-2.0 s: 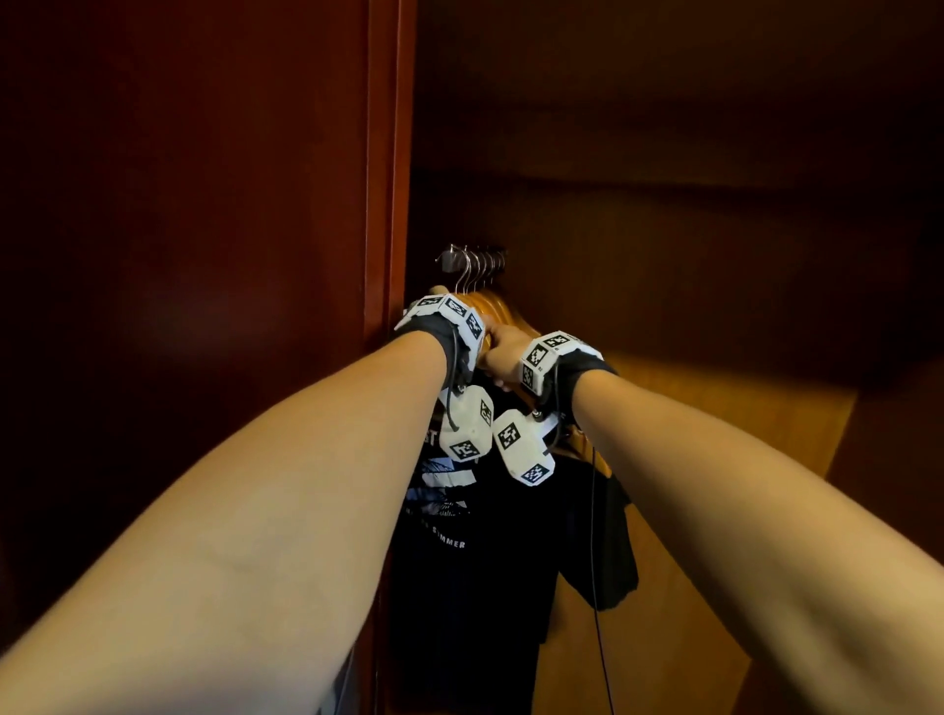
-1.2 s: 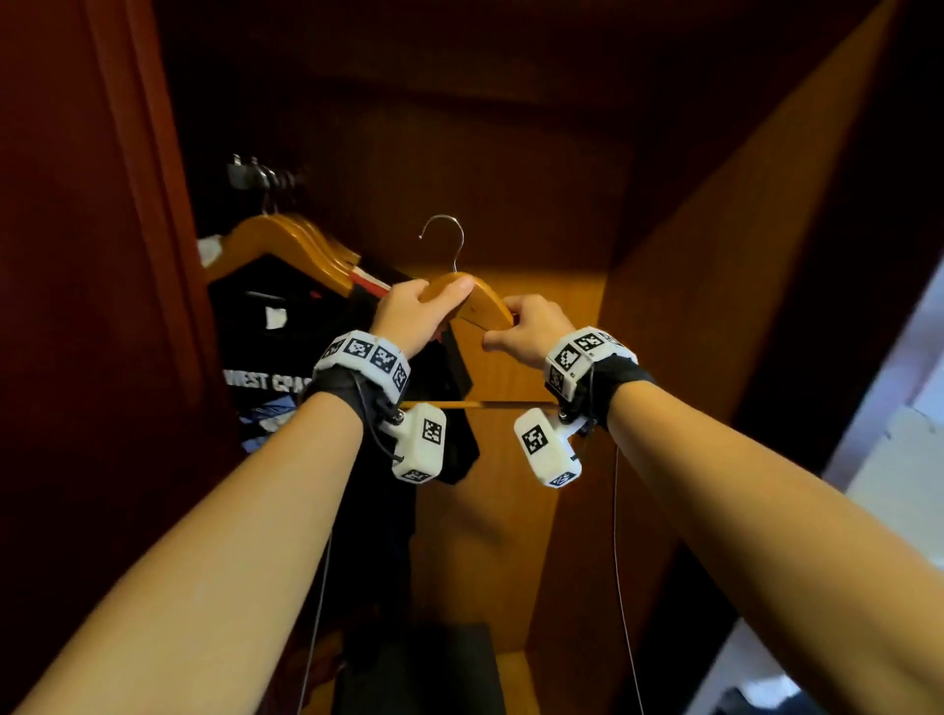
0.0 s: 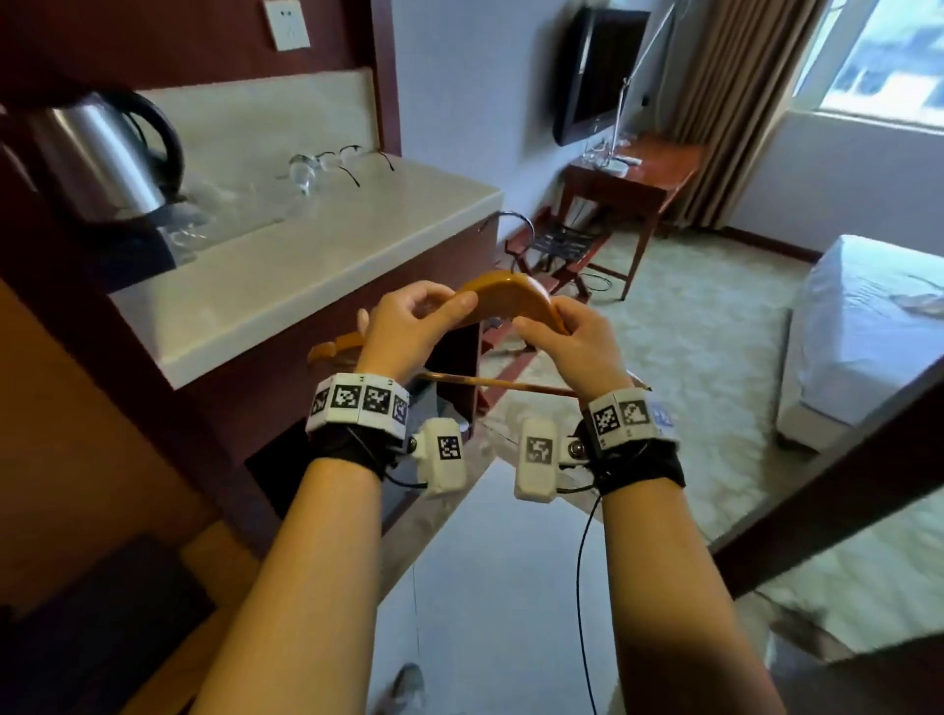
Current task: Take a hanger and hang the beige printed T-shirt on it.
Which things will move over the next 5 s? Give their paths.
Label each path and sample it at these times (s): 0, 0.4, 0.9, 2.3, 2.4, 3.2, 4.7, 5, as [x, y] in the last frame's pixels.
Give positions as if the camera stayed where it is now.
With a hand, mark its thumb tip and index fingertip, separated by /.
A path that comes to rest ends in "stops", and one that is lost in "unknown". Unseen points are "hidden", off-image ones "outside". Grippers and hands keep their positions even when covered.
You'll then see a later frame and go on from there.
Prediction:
wooden hanger: [504, 295] [630, 261] [735, 200] [876, 126] [891, 129] outside outside outside
left hand: [476, 288]/[471, 298] [612, 258]/[601, 264] [721, 195]/[708, 204] [868, 115]/[859, 130] [883, 119]/[873, 132] outside outside outside
right hand: [513, 322]/[525, 329] [631, 269]/[637, 275] [735, 204]/[741, 208] [874, 132]/[878, 136] [887, 137]/[892, 140] outside outside outside

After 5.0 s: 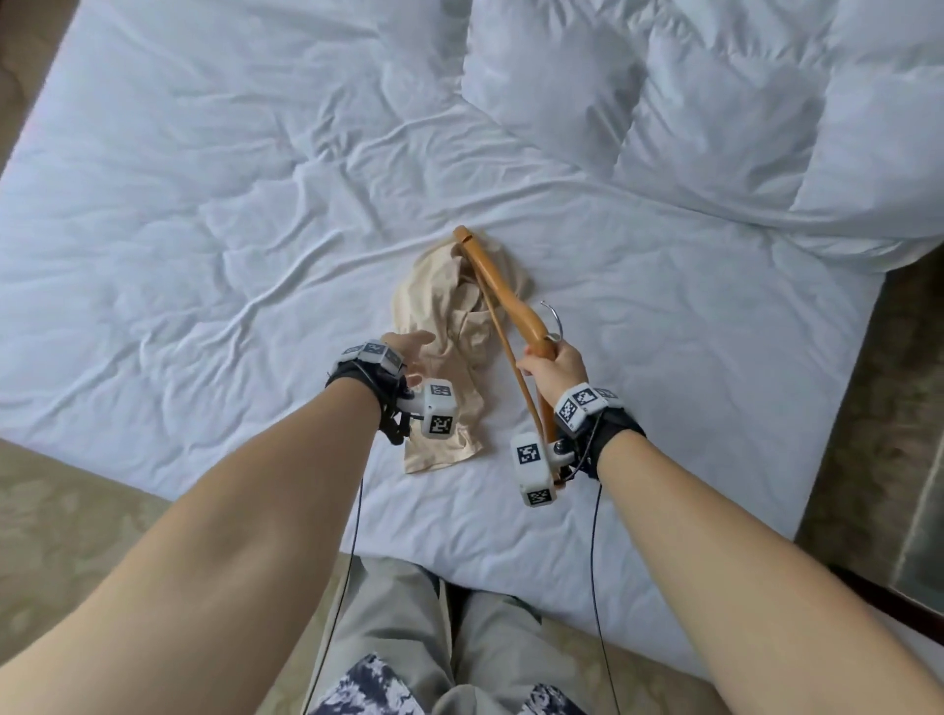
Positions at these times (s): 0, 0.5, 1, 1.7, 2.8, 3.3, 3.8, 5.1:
wooden hanger: [537, 335] [550, 337] [576, 342] [644, 363] [541, 353] [542, 322] [618, 240] hidden
beige printed T-shirt: [450, 339] [452, 332] [489, 331] [530, 358] [491, 365] [504, 388] [541, 339] outside
left hand: [434, 337]/[423, 354] [463, 340]/[442, 338] [544, 374]/[551, 374] [485, 352]/[485, 359] [448, 346]/[445, 362] [496, 330]/[492, 334] [540, 179]/[553, 217] unknown
right hand: [524, 364]/[527, 357] [534, 362]/[537, 354] [535, 349]/[549, 358] [633, 385]/[632, 374] [524, 373]/[528, 356] [526, 347]/[534, 337] [578, 296]/[588, 281] unknown

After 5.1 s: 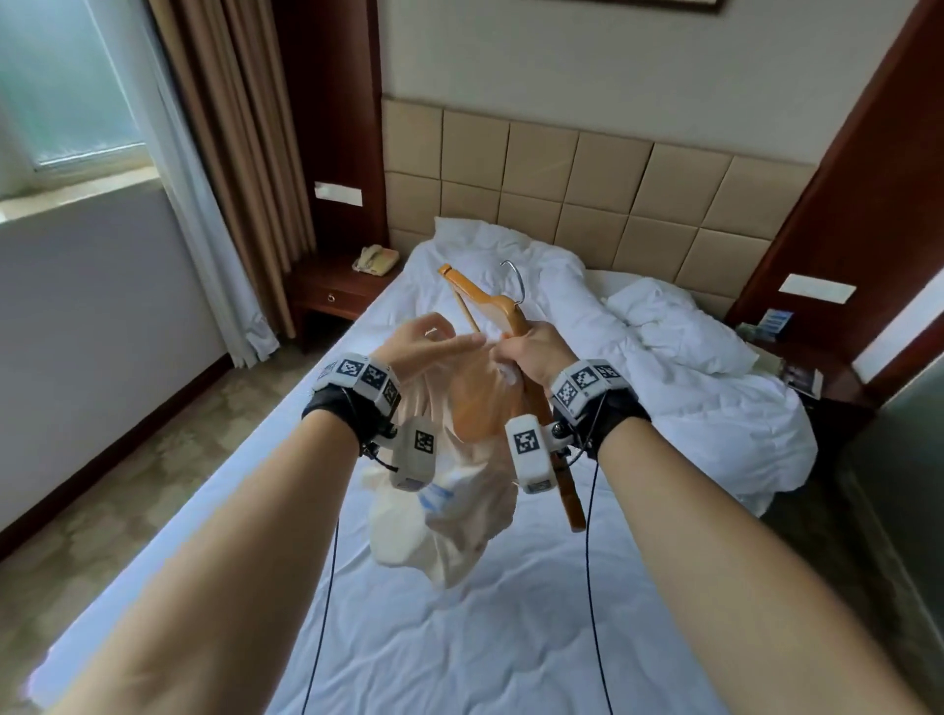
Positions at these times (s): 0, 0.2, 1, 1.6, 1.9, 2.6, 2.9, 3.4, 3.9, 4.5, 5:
wooden hanger: [512, 317] [508, 334] [477, 413] [530, 465] [565, 472] [618, 479] [626, 471] [639, 483] [631, 468] [646, 308] [687, 226]
beige printed T-shirt: [450, 464] [467, 469] [431, 501] [431, 519] [451, 541] [489, 549] [500, 544] [508, 553] [499, 522] [474, 456] [489, 405]
left hand: [482, 338]/[458, 348] [457, 370]/[441, 374] [441, 374]/[450, 386] [376, 395]/[375, 406] [389, 420]/[381, 424] [408, 437]/[420, 426] [432, 439]/[446, 426] [455, 453]/[464, 447] [474, 427]/[483, 431] [510, 272]/[508, 285] [496, 180]/[499, 202]
right hand: [500, 357]/[506, 365] [494, 376]/[499, 379] [452, 456]/[469, 441] [494, 483]/[511, 483] [523, 492]/[537, 496] [588, 490]/[593, 485] [590, 485]/[600, 479] [615, 498]/[621, 487] [605, 477]/[612, 479] [630, 304]/[630, 325] [725, 164]/[667, 248]

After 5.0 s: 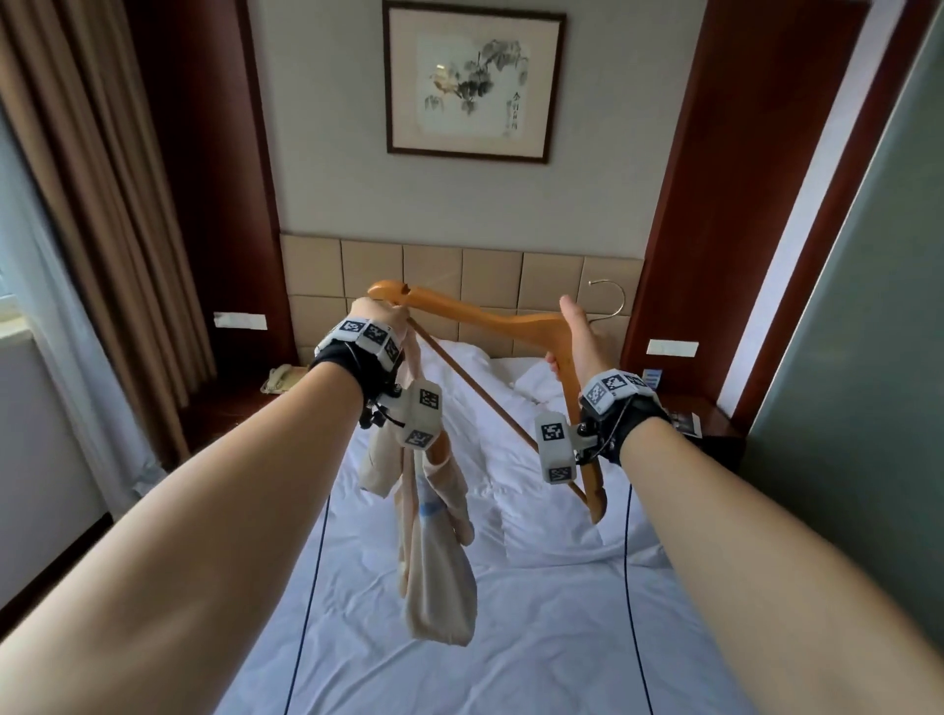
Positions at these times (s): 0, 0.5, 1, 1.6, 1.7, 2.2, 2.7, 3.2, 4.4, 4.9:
wooden hanger: [550, 332] [564, 338] [544, 327] [506, 297] [511, 298] [570, 313] [633, 319] [659, 319] [648, 274] [642, 274]
beige printed T-shirt: [428, 501] [382, 480] [374, 474] [445, 488] [451, 483] [510, 490] [615, 506] [628, 522] [630, 450] [626, 458]
left hand: [404, 312]/[408, 327] [370, 267]/[381, 271] [397, 284]/[407, 290] [466, 282]/[464, 296] [482, 277]/[478, 292] [598, 291]/[573, 322] [671, 300]/[626, 328] [686, 307]/[657, 320] [662, 256]/[633, 275] [653, 253]/[627, 272]
right hand: [562, 290]/[541, 348] [575, 310]/[559, 352] [551, 292]/[540, 340] [492, 308]/[503, 297] [498, 311]/[507, 303] [550, 329]/[556, 323] [622, 331]/[628, 318] [674, 354]/[685, 334] [747, 375]/[756, 377] [742, 385]/[738, 374]

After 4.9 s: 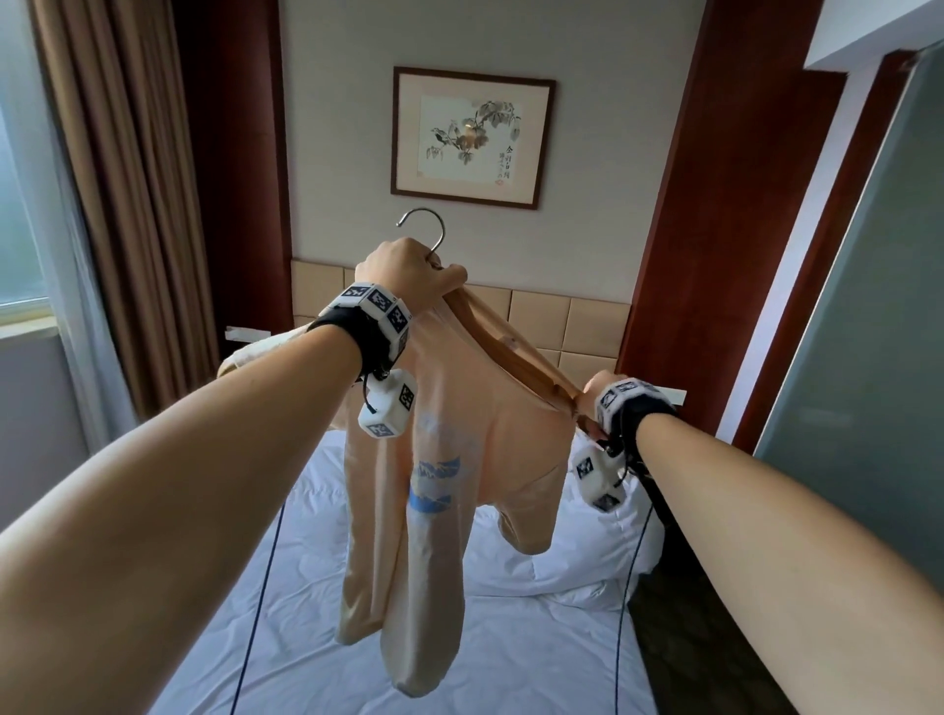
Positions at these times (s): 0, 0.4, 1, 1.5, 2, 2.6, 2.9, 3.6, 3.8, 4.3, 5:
wooden hanger: [440, 290] [444, 292] [430, 314] [412, 334] [407, 356] [409, 395] [406, 419] [391, 426] [374, 429] [341, 434] [357, 455]
beige printed T-shirt: [443, 457] [450, 459] [443, 477] [420, 490] [387, 495] [345, 523] [333, 552] [329, 558] [331, 556] [335, 555] [336, 571]
left hand: [452, 273]/[421, 287] [457, 275]/[430, 291] [445, 293]/[408, 314] [428, 310]/[395, 331] [373, 334]/[378, 373] [305, 409]/[314, 423] [283, 432]/[283, 438] [294, 419]/[306, 417] [336, 417]/[345, 420] [342, 427]/[325, 444] [363, 448]/[341, 461]
right hand: [581, 406]/[589, 397] [590, 380]/[588, 379] [518, 347]/[515, 375] [439, 372]/[447, 370] [437, 392]/[437, 383] [415, 419]/[432, 426] [410, 445]/[423, 460] [393, 455]/[409, 466] [384, 464]/[400, 467] [412, 471]/[416, 482] [453, 514]/[445, 534]

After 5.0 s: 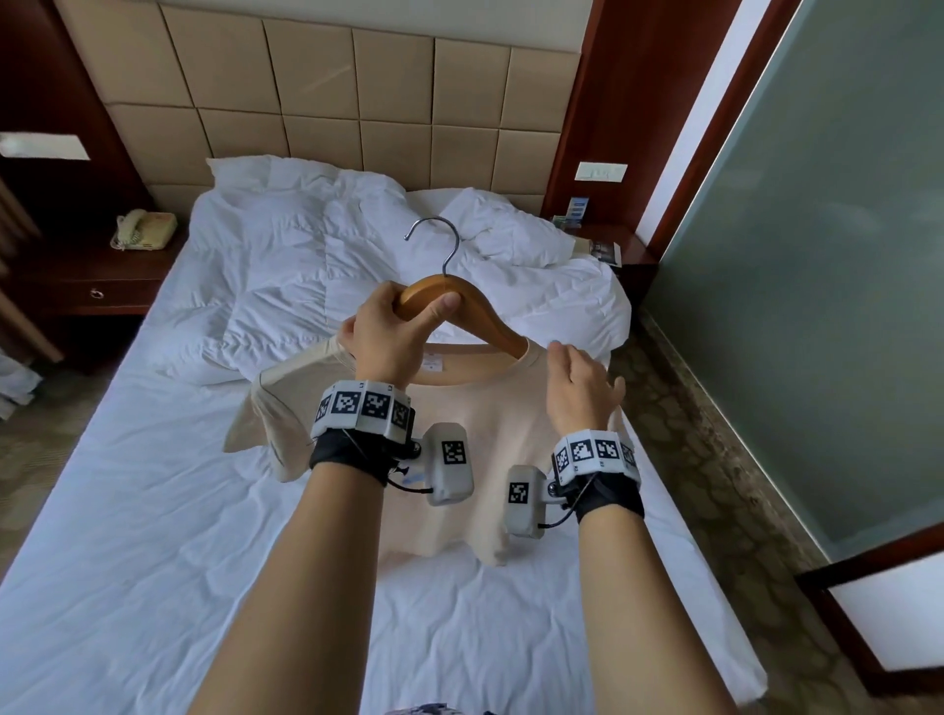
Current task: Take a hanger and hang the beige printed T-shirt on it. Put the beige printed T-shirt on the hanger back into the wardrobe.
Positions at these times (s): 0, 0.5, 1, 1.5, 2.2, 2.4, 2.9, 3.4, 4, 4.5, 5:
wooden hanger: [445, 299] [530, 331] [797, 426] outside outside hidden hidden hidden hidden hidden hidden
beige printed T-shirt: [475, 442] [526, 463] [749, 578] outside outside outside outside outside outside outside outside
left hand: [454, 288]/[419, 311] [545, 327]/[506, 343] [827, 439]/[732, 447] outside unknown
right hand: [562, 345]/[547, 367] [560, 377]/[576, 372] [823, 487]/[837, 483] outside outside unknown

